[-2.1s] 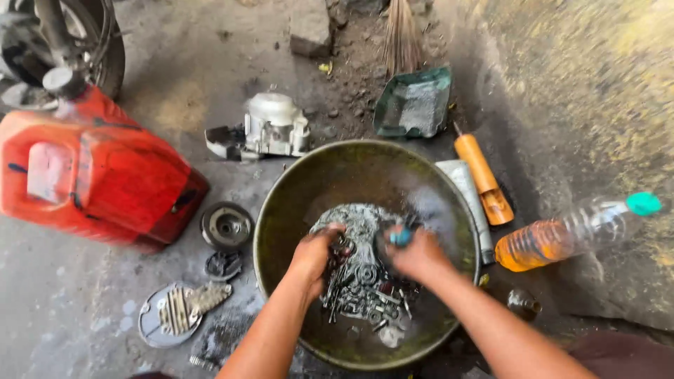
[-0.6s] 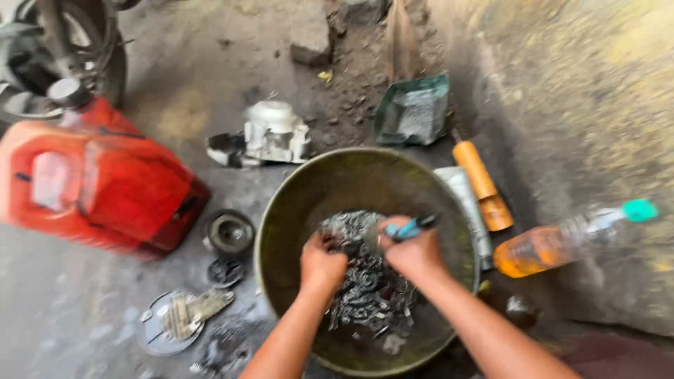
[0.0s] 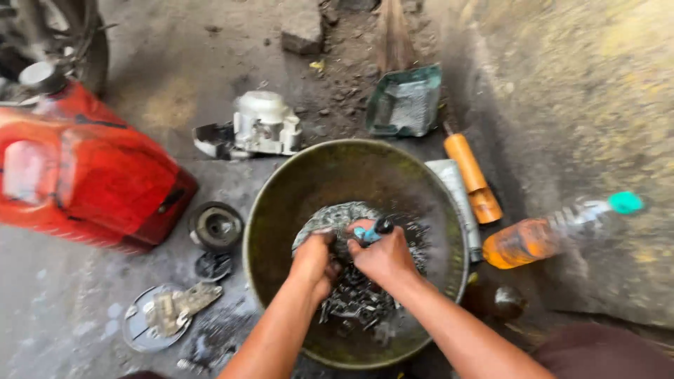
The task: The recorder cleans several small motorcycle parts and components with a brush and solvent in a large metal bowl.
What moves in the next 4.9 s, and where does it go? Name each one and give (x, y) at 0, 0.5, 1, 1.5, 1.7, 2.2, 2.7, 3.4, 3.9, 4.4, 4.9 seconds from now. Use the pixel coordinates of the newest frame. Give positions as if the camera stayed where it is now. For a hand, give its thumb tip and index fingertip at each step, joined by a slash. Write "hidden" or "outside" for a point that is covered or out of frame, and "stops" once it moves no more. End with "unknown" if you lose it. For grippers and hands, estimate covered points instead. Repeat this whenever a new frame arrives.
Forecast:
brush with blue and black handle: (364, 234) (397, 243) (356, 244) (367, 236) (373, 236) (365, 231) (390, 247) (370, 242) (390, 237) (382, 235) (396, 237)
small round metal gear: (337, 251) (332, 250) (336, 256) (340, 248) (344, 238) (340, 230) (336, 240) (335, 234) (339, 238) (337, 241) (345, 242)
left hand: (331, 234)/(337, 234) (328, 230)/(335, 229) (331, 237)/(341, 237) (346, 248)/(351, 233) (347, 248)/(350, 233) (342, 242)/(338, 224) (342, 244)/(336, 226) (342, 245)/(340, 234) stops
right hand: (358, 242)/(357, 234) (395, 249)/(398, 235) (357, 245)/(359, 239) (364, 237)/(364, 228) (368, 233)/(368, 222) (361, 232)/(356, 217) (393, 255)/(383, 237) (365, 246)/(353, 229) (386, 248)/(382, 233) (368, 236)/(365, 222) (388, 249)/(380, 231)

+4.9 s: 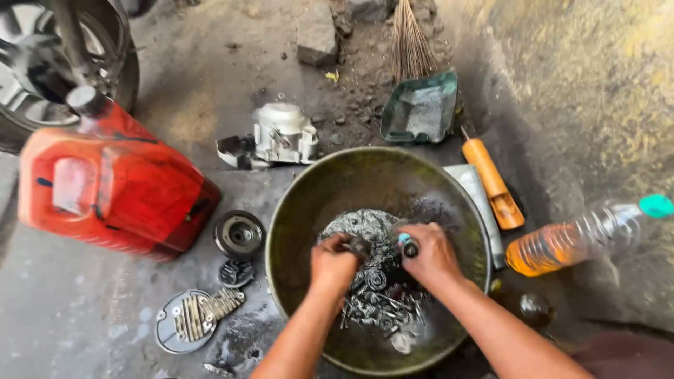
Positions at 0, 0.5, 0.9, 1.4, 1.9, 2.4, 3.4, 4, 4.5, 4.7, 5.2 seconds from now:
brush with blue and black handle: (405, 242) (385, 230) (404, 227) (378, 238) (397, 249) (374, 245) (377, 259) (369, 238) (403, 237) (397, 240) (408, 225)
small round metal gear: (355, 247) (340, 236) (361, 240) (358, 244) (351, 245) hidden hidden hidden hidden hidden hidden
small dark metal part: hidden hidden hidden hidden hidden (339, 250) (353, 262) (344, 244) (350, 252) (340, 254) (331, 241)
left hand: (353, 250)/(349, 237) (343, 247)/(341, 232) (355, 243)/(355, 228) (348, 248)/(345, 235) (342, 277)/(345, 274) (346, 263)/(348, 251) (354, 269)/(358, 265) (345, 248)/(345, 245) (351, 251)/(351, 249) (345, 252)/(343, 245) (335, 254)/(334, 235)
right hand: (398, 254)/(390, 237) (373, 234)/(372, 220) (381, 234)/(376, 226) (373, 247)/(375, 240) (401, 257)/(401, 249) (370, 253)/(364, 239) (376, 264)/(367, 250) (365, 245)/(364, 237) (392, 237)/(392, 228) (391, 254)/(393, 245) (400, 234)/(403, 228)

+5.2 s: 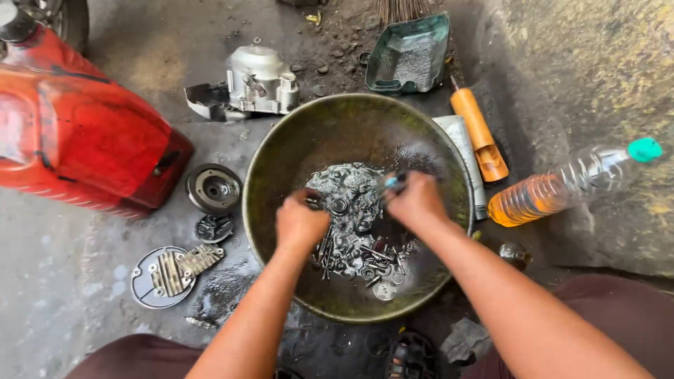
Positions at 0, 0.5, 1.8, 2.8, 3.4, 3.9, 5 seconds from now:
brush with blue and black handle: (393, 184) (423, 167) (475, 147) (460, 140) (394, 193) (382, 186) (370, 199)
small dark metal fitting: hidden hidden hidden hidden (328, 200) (339, 210) (336, 204)
left hand: (318, 215)/(317, 196) (338, 225)/(340, 206) (372, 240)/(366, 199) (337, 199)/(326, 205) (335, 199)/(325, 192) (343, 214)/(350, 209) (341, 214)/(343, 203)
right hand: (384, 194)/(388, 187) (409, 175)/(409, 162) (452, 159)/(453, 146) (445, 153)/(444, 138) (391, 202)/(391, 190) (358, 197)/(356, 187) (364, 202)/(358, 194)

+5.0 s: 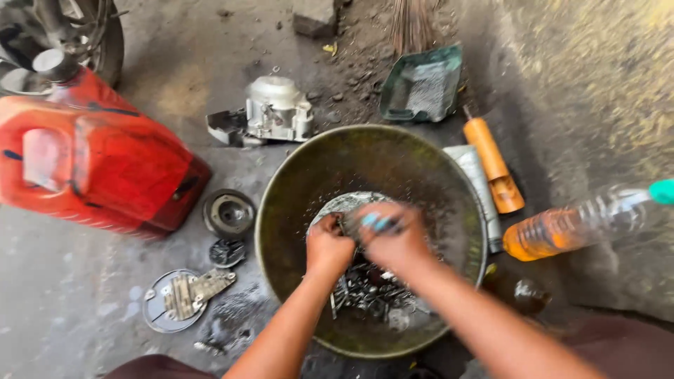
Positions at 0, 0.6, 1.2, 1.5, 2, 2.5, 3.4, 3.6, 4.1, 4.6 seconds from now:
brush with blue and black handle: (374, 222) (386, 222) (374, 218) (392, 230) (371, 243) (390, 232) (381, 233) (359, 224) (414, 191) (482, 169)
small dark metal fitting: (341, 225) (338, 230) (342, 225) (346, 240) (346, 236) (333, 234) (326, 234) (338, 234) hidden hidden
left hand: (346, 235)/(348, 224) (338, 235)/(343, 222) (354, 232)/(354, 218) (343, 235)/(354, 221) (346, 234)/(352, 221) (333, 226)/(336, 222) (326, 220)/(328, 221) (332, 224)/(337, 220) (372, 280)/(350, 237) (388, 272)/(365, 218)
right hand: (369, 224)/(363, 217) (380, 224)/(383, 218) (370, 227)/(367, 220) (391, 230)/(386, 221) (373, 240)/(360, 222) (392, 243)/(383, 230) (385, 240)/(377, 228) (365, 229)/(360, 219) (399, 201)/(399, 192) (453, 179)/(455, 166)

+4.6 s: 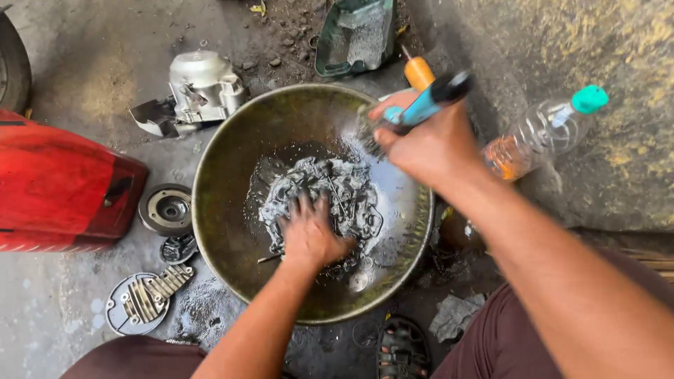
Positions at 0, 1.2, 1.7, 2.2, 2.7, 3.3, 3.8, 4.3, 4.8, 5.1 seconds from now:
brush with blue and black handle: (406, 116) (369, 137) (348, 195) (314, 200) (277, 236) (302, 211) (331, 203) (307, 204) (324, 202) (322, 201)
handful of bolts and washers: hidden (342, 264) (353, 254) (299, 222) (280, 224) (300, 229) (325, 228) (298, 222) (305, 231) (294, 219)
left hand: (348, 239)/(318, 189) (333, 277)/(346, 257) (342, 267)/(347, 251) (285, 201)/(301, 197) (268, 204)/(285, 197) (287, 203)/(300, 205) (305, 217)/(315, 214) (290, 201)/(301, 202) (286, 209)/(296, 206) (278, 202)/(290, 198)
right hand: (379, 133)/(378, 119) (366, 152)/(369, 136) (350, 209)/(353, 200) (297, 222)/(291, 211) (280, 229)/(272, 211) (296, 223)/(294, 214) (321, 218)/(318, 207) (296, 218)/(293, 211) (316, 211)/(323, 209) (318, 223)/(319, 214)

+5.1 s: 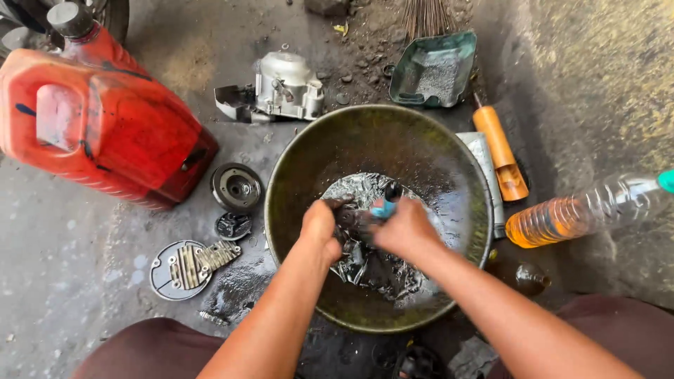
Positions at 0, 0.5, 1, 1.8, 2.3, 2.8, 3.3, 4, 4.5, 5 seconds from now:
brush with blue and black handle: (382, 210) (366, 217) (359, 214) (448, 170) (516, 168) (454, 173) (391, 199) (417, 185) (388, 203) (439, 174)
handful of bolts and washers: (347, 221) (348, 241) (349, 232) hidden hidden hidden hidden hidden hidden hidden
small metal ring parts: hidden hidden hidden hidden hidden (365, 202) (357, 223) (362, 217) (363, 221) hidden
left hand: (336, 201)/(347, 200) (346, 203)/(365, 207) (341, 206)/(355, 209) (379, 223)/(347, 206) (372, 230)/(371, 197) (371, 203)/(372, 199) (358, 203)/(368, 201) (364, 203)/(372, 204) (358, 205)/(368, 202) (371, 212)/(358, 190)
right hand: (373, 229)/(376, 221) (358, 226)/(365, 219) (357, 220)/(359, 212) (423, 185)/(428, 174) (480, 177)/(486, 164) (443, 191)/(448, 184) (376, 212)/(385, 199) (389, 198)/(399, 193) (375, 215)/(382, 209) (419, 180)/(425, 179)

